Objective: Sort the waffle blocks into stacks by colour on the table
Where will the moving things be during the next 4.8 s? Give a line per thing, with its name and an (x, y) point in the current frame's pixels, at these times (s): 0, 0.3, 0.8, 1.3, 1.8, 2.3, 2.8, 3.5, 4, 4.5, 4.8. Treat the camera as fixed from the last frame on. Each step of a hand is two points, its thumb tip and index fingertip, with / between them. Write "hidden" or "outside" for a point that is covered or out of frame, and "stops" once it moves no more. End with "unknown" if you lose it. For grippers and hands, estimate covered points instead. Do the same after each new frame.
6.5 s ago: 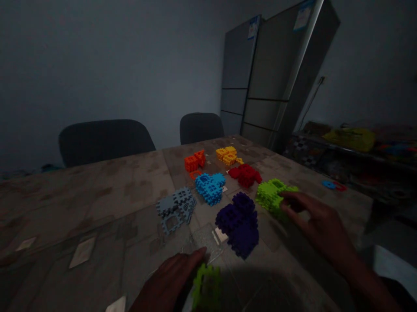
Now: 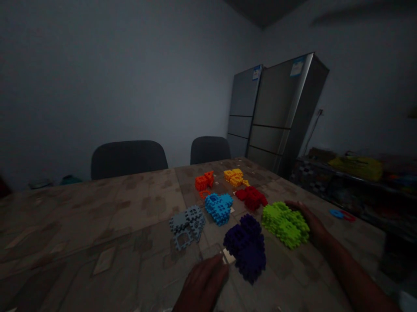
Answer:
large bunch of green waffle blocks: (285, 223) (285, 223) (286, 223) (259, 235) (205, 246) (107, 258) stops
bunch of purple waffle blocks: (246, 245) (250, 246) (253, 246) (243, 250) (176, 258) (86, 306) (91, 300) (83, 281) (80, 271) stops
bunch of grey waffle blocks: (187, 226) (187, 226) (187, 226) (187, 226) (183, 216) (155, 201) stops
bunch of blue waffle blocks: (218, 207) (218, 207) (218, 207) (218, 207) (218, 207) (218, 207) (218, 207) (183, 208) (169, 216) stops
bunch of red waffle blocks: (251, 197) (251, 197) (251, 197) (251, 197) (251, 197) (251, 197) (245, 199) (155, 275) (165, 271) stops
bunch of yellow waffle blocks: (235, 177) (235, 177) (235, 177) (235, 177) (235, 177) (235, 177) (235, 177) (235, 177) (229, 175) (228, 180) (223, 197)
right hand: (296, 201)/(284, 204) (294, 200)/(282, 202) (291, 199)/(280, 201) (265, 213)/(259, 209) (214, 215)/(216, 208) (180, 195)/(179, 191) (242, 192)/(243, 195) (135, 234)/(130, 238) (221, 166)/(224, 167) (224, 181)/(226, 176) (219, 195)/(220, 189)

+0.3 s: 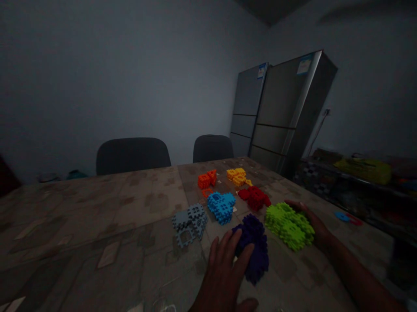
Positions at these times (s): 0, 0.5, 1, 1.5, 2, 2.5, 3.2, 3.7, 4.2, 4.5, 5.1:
large bunch of green waffle blocks: (289, 224) (289, 224) (263, 235) (207, 245) (112, 252) (112, 252) (112, 252) (112, 252) (112, 252) (112, 252) hidden
bunch of purple waffle blocks: (252, 246) (255, 246) (245, 250) (178, 255) (91, 298) (96, 292) (89, 273) (86, 264) (86, 264) (86, 264) (77, 265)
bunch of grey waffle blocks: (190, 224) (190, 224) (190, 224) (186, 214) (159, 198) stops
bunch of blue waffle blocks: (221, 205) (221, 205) (221, 205) (221, 205) (221, 205) (221, 205) (186, 205) (172, 213) stops
bunch of red waffle blocks: (255, 198) (255, 198) (255, 198) (255, 198) (255, 198) (248, 198) (158, 271) (167, 267) stops
bunch of yellow waffle blocks: (238, 176) (238, 176) (238, 176) (238, 176) (238, 176) (238, 176) (238, 176) (232, 174) (230, 179) (225, 196) (128, 255)
left hand: (247, 301)/(251, 248) (258, 294)/(258, 242) (245, 284)/(249, 241) (172, 260)/(179, 238) (79, 253)/(71, 233) (91, 296)/(93, 255) (71, 271)/(88, 249) unknown
right hand: (299, 201)/(286, 203) (296, 201)/(284, 202) (268, 214)/(263, 209) (217, 214)/(219, 206) (184, 192)/(182, 188) (245, 191)/(246, 194) (139, 230)/(134, 234) (224, 165)/(228, 166) (227, 180)/(229, 175) (222, 194)/(223, 188) (112, 248)/(115, 235)

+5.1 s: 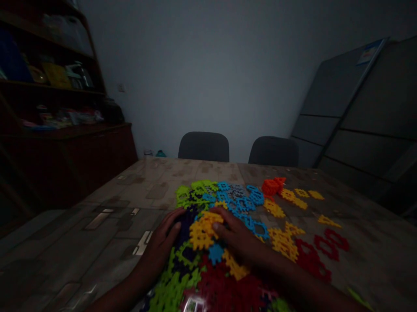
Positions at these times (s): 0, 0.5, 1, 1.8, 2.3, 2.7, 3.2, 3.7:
bunch of yellow waffle blocks: (210, 232) (215, 262) (215, 262) hidden hidden hidden hidden hidden
bunch of orange waffle blocks: (274, 186) (270, 187) (267, 193) (223, 231) (223, 231) (222, 232) (215, 238) (214, 232)
left hand: (179, 222)/(185, 212) (176, 220)/(183, 214) (179, 221)/(183, 214) (173, 221)/(177, 214) (171, 222)/(175, 215) (179, 223)/(184, 218) (168, 241)/(175, 220) unknown
right hand: (213, 225)/(208, 213) (264, 174)/(266, 168) (264, 188)/(264, 185) (258, 194)/(256, 188) (285, 194)/(283, 191) (237, 237)/(234, 208) (236, 307)/(223, 243) outside/(204, 289)

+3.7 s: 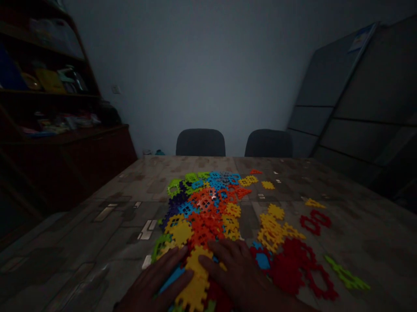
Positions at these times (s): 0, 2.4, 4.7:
right hand: (215, 302)/(200, 260) (231, 235)/(225, 215) unknown

